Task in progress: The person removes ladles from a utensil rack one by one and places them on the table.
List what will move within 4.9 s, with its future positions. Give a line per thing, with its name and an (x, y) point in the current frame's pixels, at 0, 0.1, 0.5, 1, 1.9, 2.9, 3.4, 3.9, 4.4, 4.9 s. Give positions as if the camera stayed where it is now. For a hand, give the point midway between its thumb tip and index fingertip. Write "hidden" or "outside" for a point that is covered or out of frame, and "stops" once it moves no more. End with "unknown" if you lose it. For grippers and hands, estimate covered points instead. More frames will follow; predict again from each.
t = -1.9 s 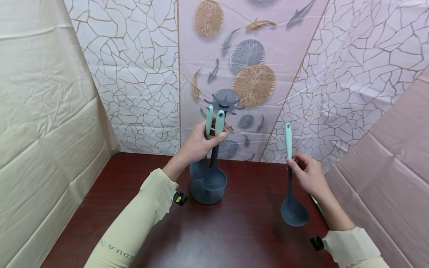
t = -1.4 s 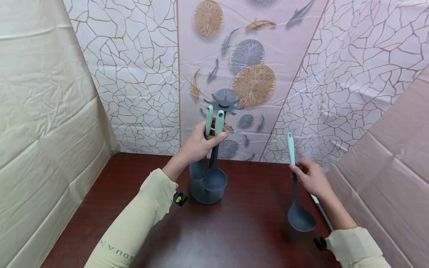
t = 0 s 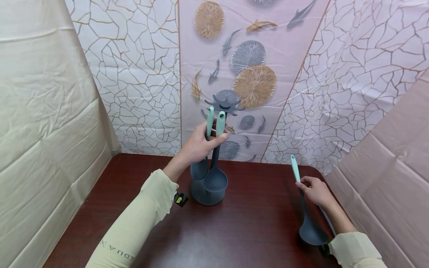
gray ladle with mint handle: (303, 201) (303, 203) (303, 207) (304, 212) (305, 216) stops
right hand: (300, 184) (300, 185) (301, 191) (301, 196) (303, 202) (305, 205) (305, 205) (305, 205) (303, 207) (303, 203)

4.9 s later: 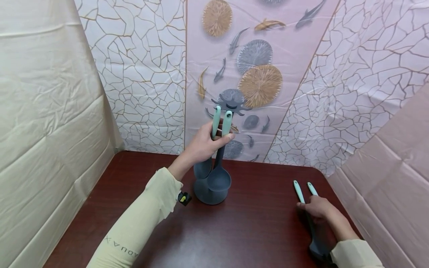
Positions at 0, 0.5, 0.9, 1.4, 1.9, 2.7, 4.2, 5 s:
gray ladle with mint handle: (212, 144) (212, 144) (212, 144) (212, 144) (212, 144) (212, 144) (208, 152) (211, 153)
left hand: (234, 135) (235, 134) (234, 134) (235, 134) (234, 135) (234, 135) (227, 121) (234, 132)
right hand: (306, 204) (305, 191) (302, 183) (296, 174) (290, 165) (282, 160) (278, 158) (277, 160)

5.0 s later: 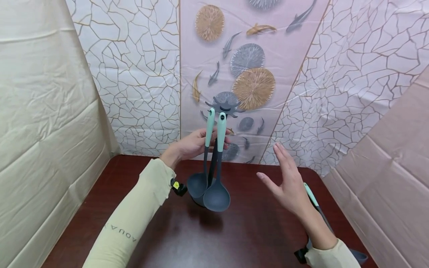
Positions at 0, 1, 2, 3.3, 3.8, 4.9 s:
gray ladle with mint handle: (219, 160) (223, 157) (229, 151) (225, 146) stops
gray ladle with mint handle: (206, 155) (208, 155) (220, 159) (234, 155) stops
left hand: (229, 134) (223, 140) (224, 133) (227, 137) stops
right hand: (271, 160) (270, 156) (265, 155) (259, 143) (253, 129) (230, 133)

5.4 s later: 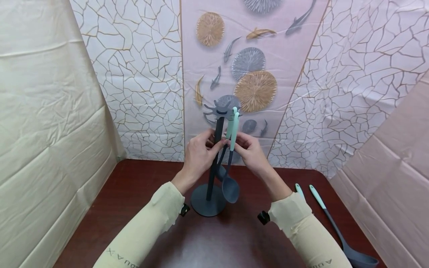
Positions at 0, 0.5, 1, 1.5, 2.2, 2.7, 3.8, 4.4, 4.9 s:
gray ladle with mint handle: (225, 148) (228, 149) (230, 149) (233, 148) (235, 148) (237, 147) (244, 147) (255, 149) (262, 152)
right hand: (231, 138) (232, 139) (233, 139) (235, 137) (237, 136) (239, 136) (247, 136) (257, 138) (263, 138)

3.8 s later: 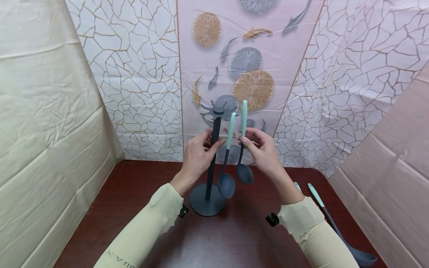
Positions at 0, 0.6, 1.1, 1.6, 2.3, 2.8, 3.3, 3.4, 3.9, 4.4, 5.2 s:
gray ladle with mint handle: (242, 146) (253, 148) (259, 151) (264, 157) (272, 169) (274, 176) (275, 182) (274, 183) (273, 189) (272, 196) (278, 204)
right hand: (244, 135) (255, 137) (261, 138) (267, 142) (274, 153) (275, 159) (276, 163) (275, 165) (274, 171) (272, 178) (277, 186)

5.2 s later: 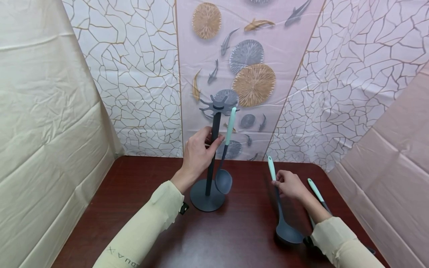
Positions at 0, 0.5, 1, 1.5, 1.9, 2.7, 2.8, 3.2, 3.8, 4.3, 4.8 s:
gray ladle with mint handle: (278, 200) (283, 207) (285, 212) stops
right hand: (277, 182) (283, 189) (284, 194) (285, 198) stops

